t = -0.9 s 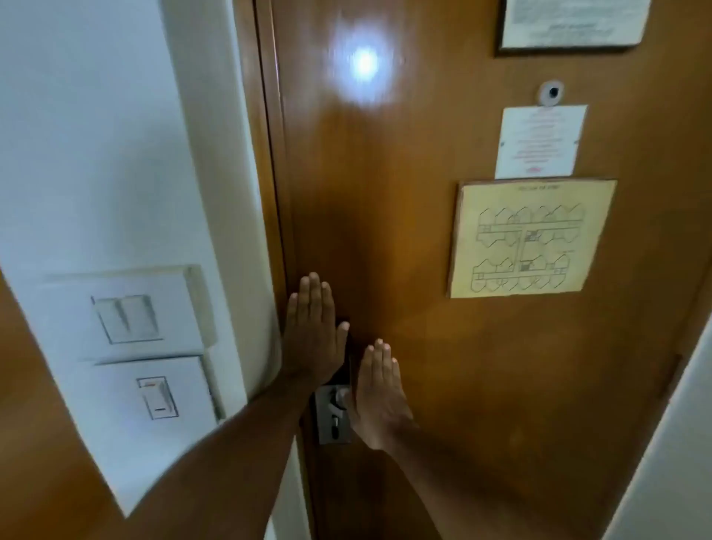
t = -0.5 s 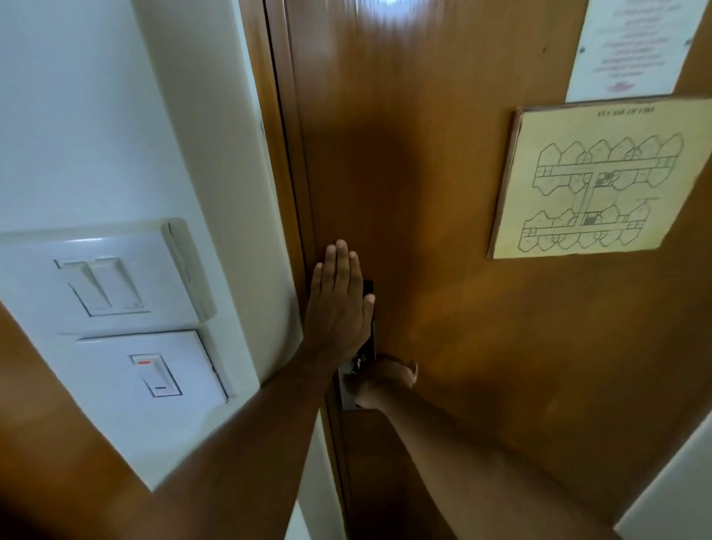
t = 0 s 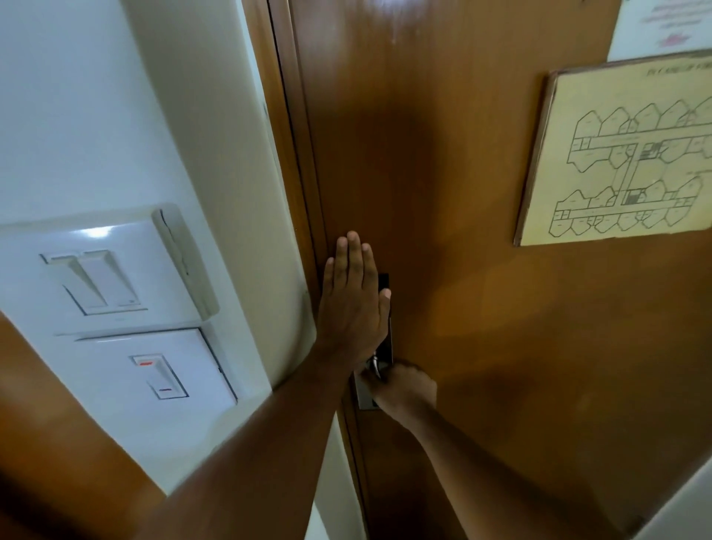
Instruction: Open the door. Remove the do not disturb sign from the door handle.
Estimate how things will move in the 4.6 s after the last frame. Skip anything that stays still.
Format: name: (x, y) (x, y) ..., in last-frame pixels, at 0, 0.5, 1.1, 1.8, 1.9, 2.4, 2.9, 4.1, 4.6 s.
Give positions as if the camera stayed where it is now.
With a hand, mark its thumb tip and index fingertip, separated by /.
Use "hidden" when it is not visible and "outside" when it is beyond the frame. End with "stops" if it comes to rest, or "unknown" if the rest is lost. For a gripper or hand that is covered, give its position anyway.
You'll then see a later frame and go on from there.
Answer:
brown wooden door: (523, 278) (534, 332) outside outside outside outside hidden hidden hidden
left hand: (386, 287)/(360, 244) (383, 347)/(338, 291) (384, 533)/(334, 447) outside outside unknown
right hand: (359, 361)/(386, 394) (366, 435)/(401, 435) (274, 337)/(339, 172) unknown

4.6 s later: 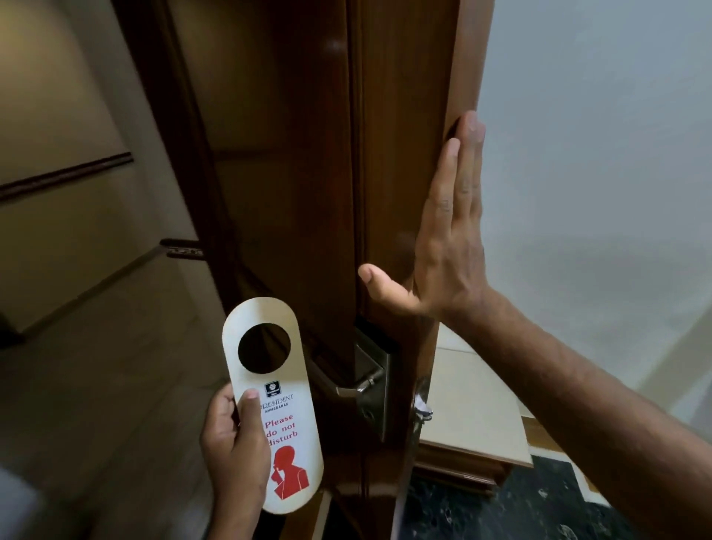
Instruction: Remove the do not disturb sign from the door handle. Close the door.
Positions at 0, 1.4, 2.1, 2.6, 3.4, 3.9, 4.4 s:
brown wooden door: (311, 245) (55, 294) (26, 283) (12, 279) (140, 254) stops
white do not disturb sign: (274, 405) outside outside outside outside (114, 305) (360, 315)
right hand: (355, 244)/(443, 144) outside/(26, 490) outside outside outside (174, 392)/(202, 283) (405, 344)/(399, 303)

